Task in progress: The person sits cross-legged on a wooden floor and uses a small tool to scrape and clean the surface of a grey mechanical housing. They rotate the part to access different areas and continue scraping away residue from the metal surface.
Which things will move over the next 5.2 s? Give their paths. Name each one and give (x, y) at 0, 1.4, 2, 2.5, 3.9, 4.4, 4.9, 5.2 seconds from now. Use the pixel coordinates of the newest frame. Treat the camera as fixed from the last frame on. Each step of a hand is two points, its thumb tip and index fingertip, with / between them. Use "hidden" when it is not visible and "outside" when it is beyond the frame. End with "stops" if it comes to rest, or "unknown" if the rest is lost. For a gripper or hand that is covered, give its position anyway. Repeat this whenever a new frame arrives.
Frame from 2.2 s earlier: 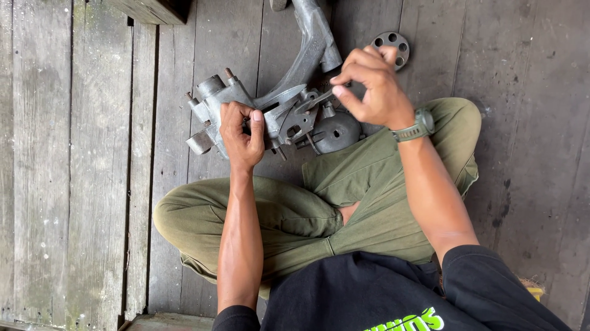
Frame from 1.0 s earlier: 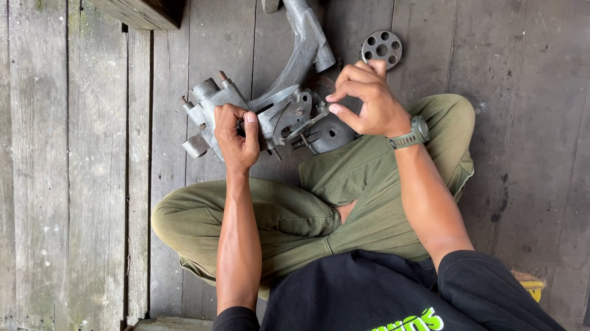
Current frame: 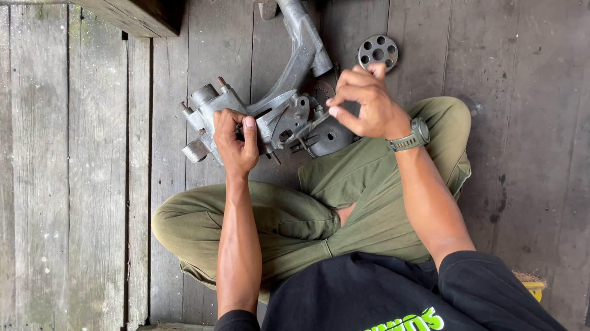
blue-handled metal scraping tool: (329, 114) (333, 106) (324, 118) (325, 115) (314, 129) (306, 126) (309, 122) (316, 120)
right hand: (329, 111)/(336, 109) (333, 105)/(338, 104) (322, 117)/(331, 118) (326, 111)/(329, 109) (312, 127)/(318, 125) (303, 123)/(312, 124) (309, 119)/(313, 118) (317, 118)/(320, 114)

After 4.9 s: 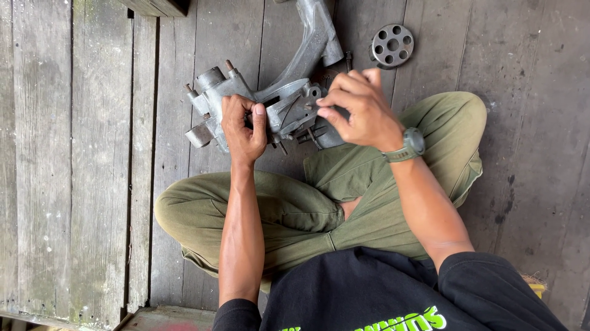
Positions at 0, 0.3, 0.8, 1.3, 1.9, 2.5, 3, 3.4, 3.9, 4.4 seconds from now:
blue-handled metal scraping tool: (320, 112) (327, 110) (332, 110) (342, 104) (334, 85) (339, 75) (351, 71) (351, 57) (345, 71) (347, 79)
right hand: (320, 109)/(324, 108) (329, 109)/(332, 105) (332, 110)/(337, 107) (343, 102)/(348, 98) (330, 84)/(335, 81) (337, 73)/(340, 75) (351, 68)/(359, 71) (352, 50)/(360, 55) (343, 67)/(346, 69) (347, 75)/(349, 76)

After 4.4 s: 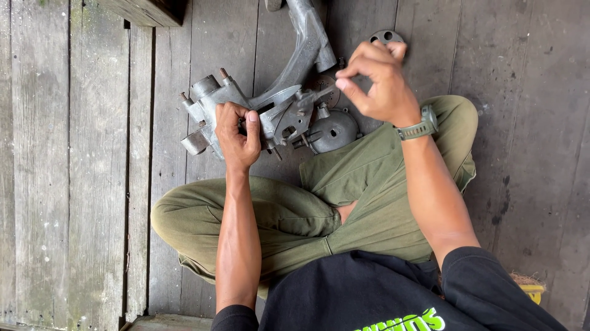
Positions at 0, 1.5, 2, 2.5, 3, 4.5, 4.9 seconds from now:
blue-handled metal scraping tool: (338, 85) (351, 80) (350, 82) (360, 71) (354, 75) stops
right hand: (338, 81)/(340, 82) (352, 76)/(359, 83) (353, 78)/(359, 87) (363, 65)/(369, 72) (349, 68)/(363, 75) stops

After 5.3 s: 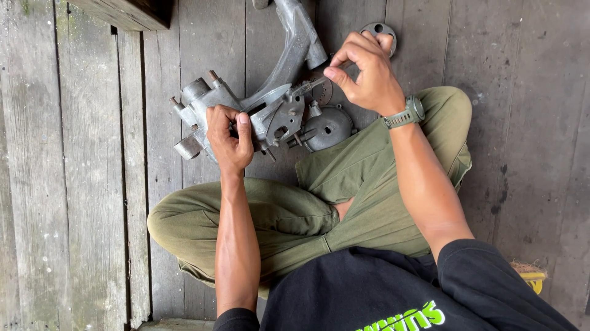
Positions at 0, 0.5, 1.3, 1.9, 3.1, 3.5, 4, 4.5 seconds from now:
blue-handled metal scraping tool: (330, 76) (326, 84) (327, 80) (301, 104) (322, 82) (326, 77) (326, 79) (319, 85)
right hand: (323, 71)/(336, 73) (319, 81)/(334, 80) (321, 75)/(335, 79) (292, 104)/(307, 97) (316, 79)/(329, 76) (321, 73)/(336, 73) (321, 78)/(334, 73) (314, 83)/(328, 78)

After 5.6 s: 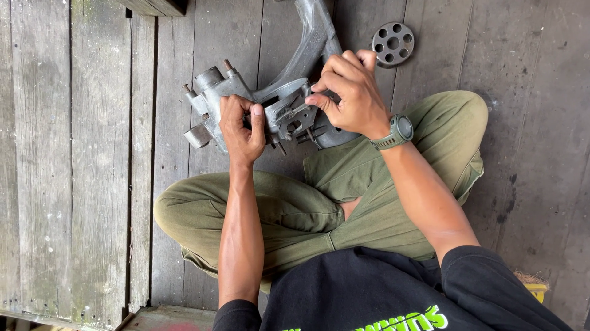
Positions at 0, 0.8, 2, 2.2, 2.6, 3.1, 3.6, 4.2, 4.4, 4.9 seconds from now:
blue-handled metal scraping tool: (312, 102) (339, 78) (346, 119) (350, 122) (324, 117) (307, 127) (305, 133) (310, 135) (309, 137) (311, 131)
right hand: (306, 102)/(317, 91) (335, 76)/(349, 73) (337, 141)/(331, 106) (339, 124)/(331, 116) (317, 120)/(310, 107) (301, 130)/(300, 123) (299, 133)/(301, 127) (303, 136)/(305, 129) (304, 138)/(304, 133) (306, 131)/(307, 126)

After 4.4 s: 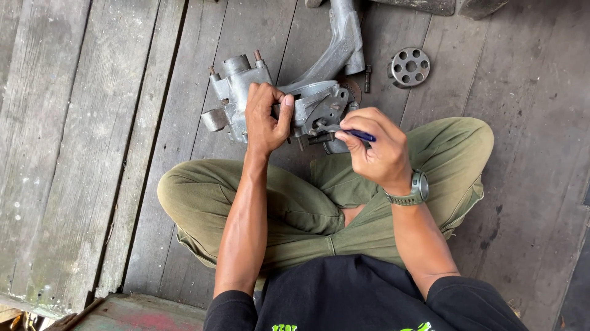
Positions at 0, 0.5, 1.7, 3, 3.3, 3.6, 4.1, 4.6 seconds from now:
blue-handled metal scraping tool: (345, 131) (347, 126) (365, 123) (353, 122) (352, 121) (340, 122) (386, 115) (354, 113)
right hand: (340, 131)/(341, 126) (342, 125)/(343, 121) (360, 119)/(362, 117) (350, 122)/(351, 117) (345, 122)/(348, 117) (336, 122)/(337, 117) (389, 116)/(388, 110) (353, 114)/(356, 100)

